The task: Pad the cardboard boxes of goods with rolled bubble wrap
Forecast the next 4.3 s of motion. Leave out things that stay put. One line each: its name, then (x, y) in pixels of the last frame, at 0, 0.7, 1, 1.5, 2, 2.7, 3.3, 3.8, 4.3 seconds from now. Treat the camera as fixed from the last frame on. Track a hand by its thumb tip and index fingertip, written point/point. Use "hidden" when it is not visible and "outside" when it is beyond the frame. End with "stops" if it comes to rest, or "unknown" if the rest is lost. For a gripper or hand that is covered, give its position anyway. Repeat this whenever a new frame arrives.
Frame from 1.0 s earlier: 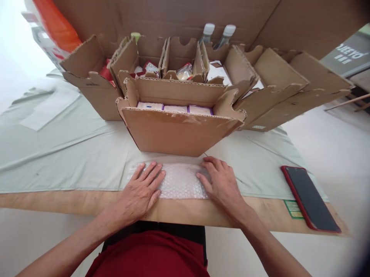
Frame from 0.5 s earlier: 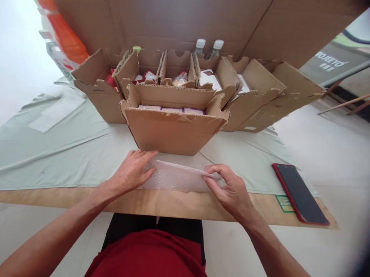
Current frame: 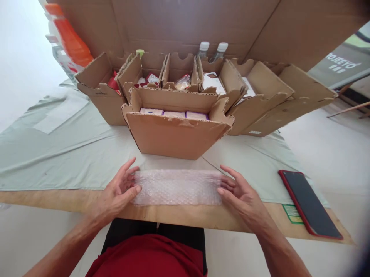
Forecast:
folded bubble wrap sheet: (178, 188) (178, 203) (211, 140) (176, 112) (180, 116) (177, 117) (226, 134) outside outside
cardboard box of purple-and-white packs: (176, 126) (176, 126) (176, 126) (176, 126) (176, 126) (177, 131) (222, 143) (13, 151) (41, 130)
left hand: (141, 183)/(133, 160) (146, 203)/(152, 197) (116, 145)/(132, 131) (136, 109)/(126, 107) (152, 97)/(150, 95) (155, 137)/(143, 115) (165, 165)/(136, 114) (23, 171)/outside (59, 158)/outside
right hand: (219, 185)/(217, 167) (214, 198)/(204, 192) (285, 162)/(267, 143) (217, 113)/(213, 121) unknown

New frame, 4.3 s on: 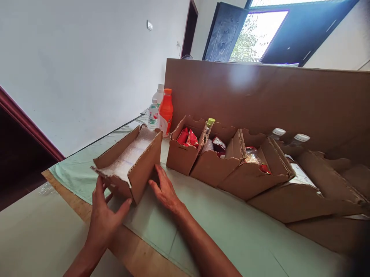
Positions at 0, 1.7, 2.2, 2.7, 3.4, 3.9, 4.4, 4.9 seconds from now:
folded bubble wrap sheet: (128, 156) hidden hidden hidden hidden (164, 125) stops
cardboard box of purple-and-white packs: (132, 165) hidden hidden hidden hidden (155, 142) stops
left hand: (129, 193)/(99, 172) (212, 250)/(229, 237) outside outside outside outside outside/(274, 267) (241, 264)/(257, 276)

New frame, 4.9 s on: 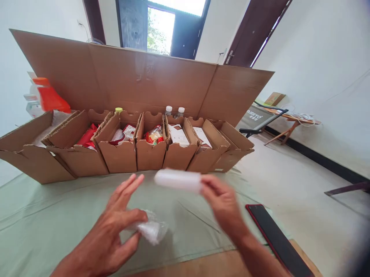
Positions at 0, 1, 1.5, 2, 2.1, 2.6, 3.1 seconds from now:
small bubble wrap roll: (150, 229) (145, 229) (146, 227) (146, 226) (146, 225) (140, 240) (147, 235)
small bubble wrap roll: (178, 181) (145, 214) (145, 211) (144, 210) (144, 209) (141, 225) (146, 223)
small bubble wrap roll: hidden hidden hidden (174, 142) (177, 137) (133, 200) (144, 210)
left hand: (131, 224)/(144, 224) (131, 224)/(143, 195) (135, 222)/(140, 194) (134, 221)/(140, 200) (133, 221)/(140, 201) (131, 233)/(138, 216) (132, 230)/(140, 194)
right hand: (198, 185)/(193, 186) (178, 146)/(170, 149) unknown

